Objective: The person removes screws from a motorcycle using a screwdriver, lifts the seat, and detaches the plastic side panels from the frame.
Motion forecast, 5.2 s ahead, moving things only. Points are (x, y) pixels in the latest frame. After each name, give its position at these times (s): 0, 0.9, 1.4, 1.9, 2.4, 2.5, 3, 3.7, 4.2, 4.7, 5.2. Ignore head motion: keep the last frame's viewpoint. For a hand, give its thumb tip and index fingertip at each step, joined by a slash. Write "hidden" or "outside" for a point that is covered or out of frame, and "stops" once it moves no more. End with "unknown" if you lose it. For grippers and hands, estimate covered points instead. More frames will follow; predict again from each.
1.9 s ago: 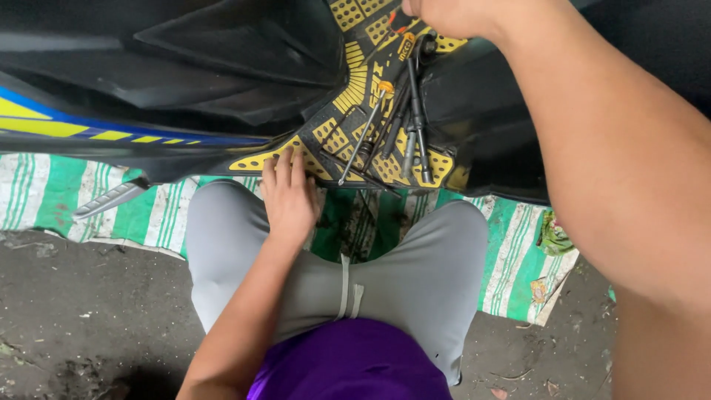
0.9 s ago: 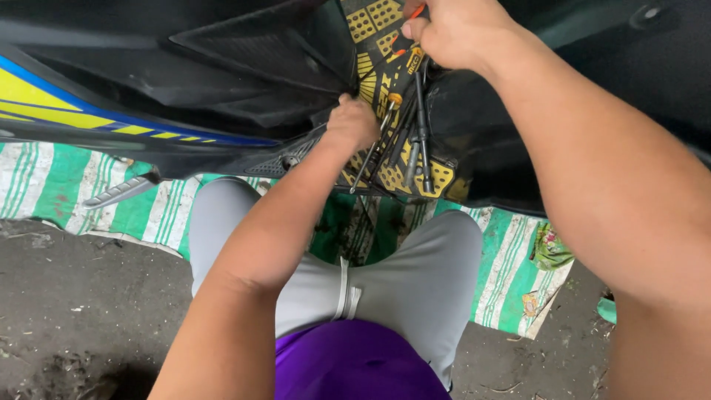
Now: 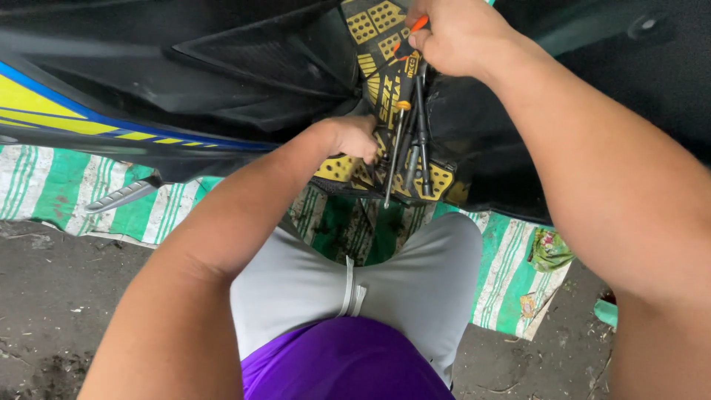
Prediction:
orange and black screwdriver: (409, 39) (417, 45) (427, 59) (417, 69) (420, 61) (421, 51) (420, 35) (416, 50) (420, 48) (422, 52) (414, 40)
yellow and black rubber floor mat: (380, 106) (408, 111) (408, 111) (406, 109) stops
left hand: (369, 164)/(371, 135) (411, 152)/(389, 104) (413, 154)/(392, 106) (413, 151)/(392, 104) stops
right hand: (413, 35)/(413, 18) (425, 41)/(422, 23) (429, 60)/(437, 41) (412, 54)/(435, 21) (424, 29)/(440, 26) (431, 39)/(427, 14) (406, 47)/outside (431, 27)/(435, 22) (442, 52)/(433, 14) (430, 63)/(449, 34) (422, 56)/outside

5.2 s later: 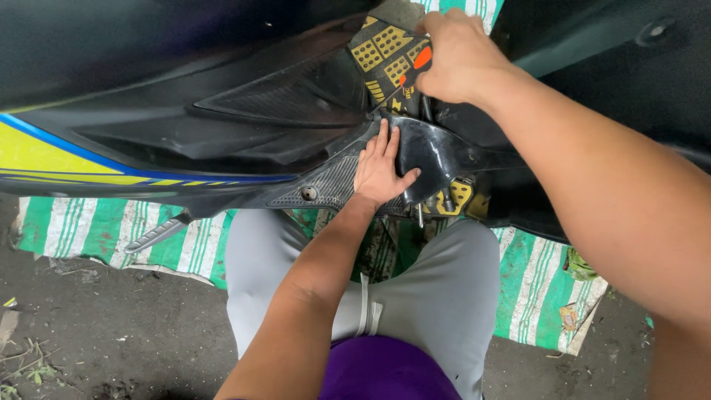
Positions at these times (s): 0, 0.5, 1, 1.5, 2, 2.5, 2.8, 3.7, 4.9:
left hand: (418, 170)/(395, 127) (417, 169)/(394, 126) (382, 126)/(385, 121) (376, 120)/(365, 110) (380, 122)/(360, 111) (382, 122)/(362, 110) (376, 117)/(365, 111) (376, 117)/(380, 108) (466, 208)/(471, 188)
right hand: (421, 83)/(421, 23) (411, 48)/(430, 32) (427, 75)/(418, 25) (426, 51)/(421, 36) (405, 56)/(430, 45) (435, 78)/(410, 37) (442, 67)/(423, 61) (444, 50)/(442, 37) unknown

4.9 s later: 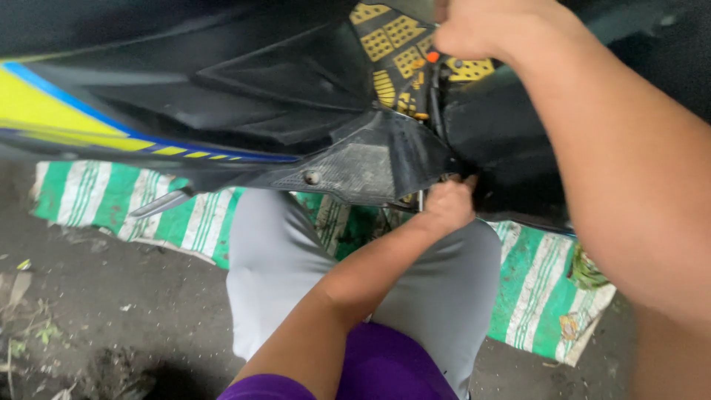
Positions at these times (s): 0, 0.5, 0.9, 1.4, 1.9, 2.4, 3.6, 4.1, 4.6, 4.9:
orange and black screwdriver: hidden (436, 62) (450, 66) (470, 36) (466, 47) (456, 57) (447, 137) stops
left hand: (466, 205)/(474, 185) (255, 208)/(248, 191) (65, 64)/outside (377, 200)/(357, 165) (459, 173)/(419, 135) (71, 142)/(47, 126) outside outside outside outside

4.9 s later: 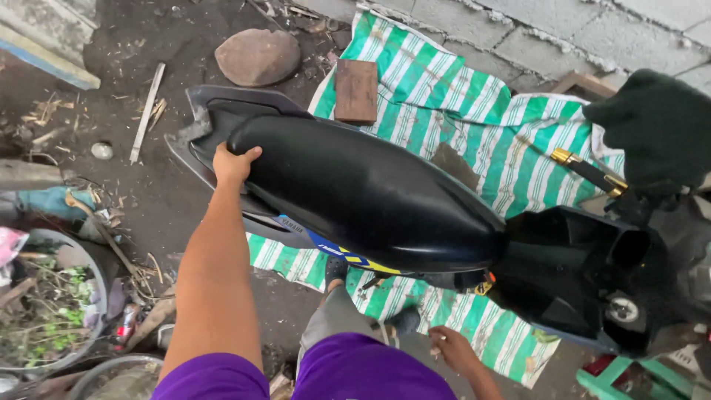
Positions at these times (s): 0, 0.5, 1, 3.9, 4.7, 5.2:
black scooter seat: (367, 191) (367, 191) (367, 191) (599, 282) (607, 282) (615, 306)
left hand: (260, 147)/(228, 144) (241, 135)/(217, 138) (232, 138)/(208, 138) (335, 235)/(331, 224) (370, 246)/(375, 247) (390, 261)/(402, 248)
right hand: (435, 333)/(430, 332) (451, 339)/(443, 338) (569, 305)/(565, 316) (678, 357)/(682, 345) (664, 343)/(686, 344) (667, 372)/outside

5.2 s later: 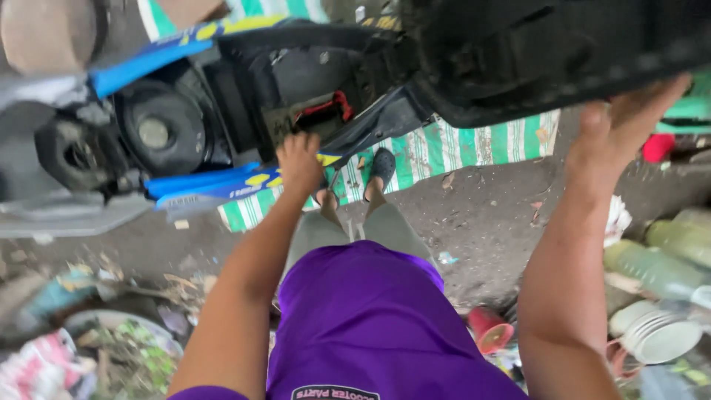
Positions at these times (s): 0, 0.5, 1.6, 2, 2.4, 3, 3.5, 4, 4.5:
black scooter seat: (550, 53) (553, 0) stops
black T-handle socket wrench: hidden hidden (413, 127) (433, 128) (455, 137) (462, 170) (405, 44) (406, 54) (385, 26)
left hand: (318, 163)/(318, 143) (318, 198)/(312, 187) (321, 232)/(320, 228) (318, 235)/(316, 233) (327, 244)/(321, 236) (293, 165)/(292, 157) (264, 112)/(231, 77) (267, 115)/(242, 86) (267, 115)/(244, 92)
right hand: (600, 116)/(672, 65) (474, 227)/(475, 223) (408, 128)/(412, 123) (434, 117)/(430, 118) (459, 152)/(457, 156) (492, 182)/(493, 179) (410, 67)/(408, 64) (414, 77)/(410, 76) (393, 39)/(388, 40)

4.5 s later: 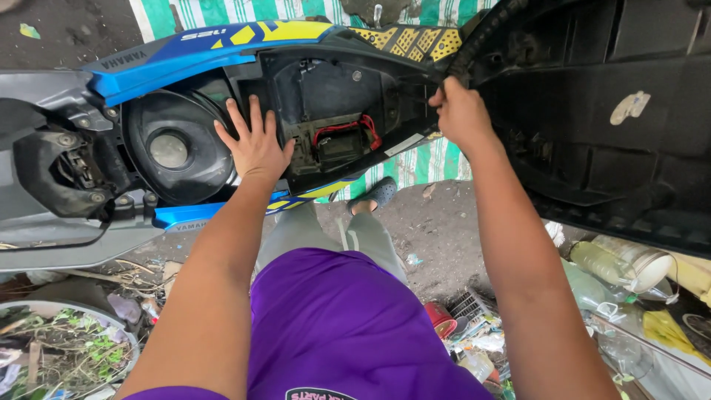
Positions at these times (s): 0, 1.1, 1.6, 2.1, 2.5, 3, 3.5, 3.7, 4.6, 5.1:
black T-handle socket wrench: (441, 89) (445, 98) (440, 98) (435, 96) (436, 70) (437, 76) (432, 90) (440, 93) (445, 86) (435, 67)
left hand: (291, 142)/(269, 113) (302, 131)/(272, 91) (453, 93)/(444, 75) (432, 96)/(422, 92) (443, 86)/(448, 96) (422, 103)/(429, 80) (439, 90)/(436, 87) (432, 92)/(433, 88) (430, 86)/(430, 84) (425, 90)/(428, 89)
right hand: (445, 103)/(441, 103) (432, 104)/(445, 79) (431, 99)/(451, 88) (431, 97)/(439, 90) (454, 94)/(474, 64) (466, 83)/(448, 70) (454, 87)/(448, 73) (454, 79)/(449, 60) (439, 85)/(473, 57) (450, 95)/(436, 92)

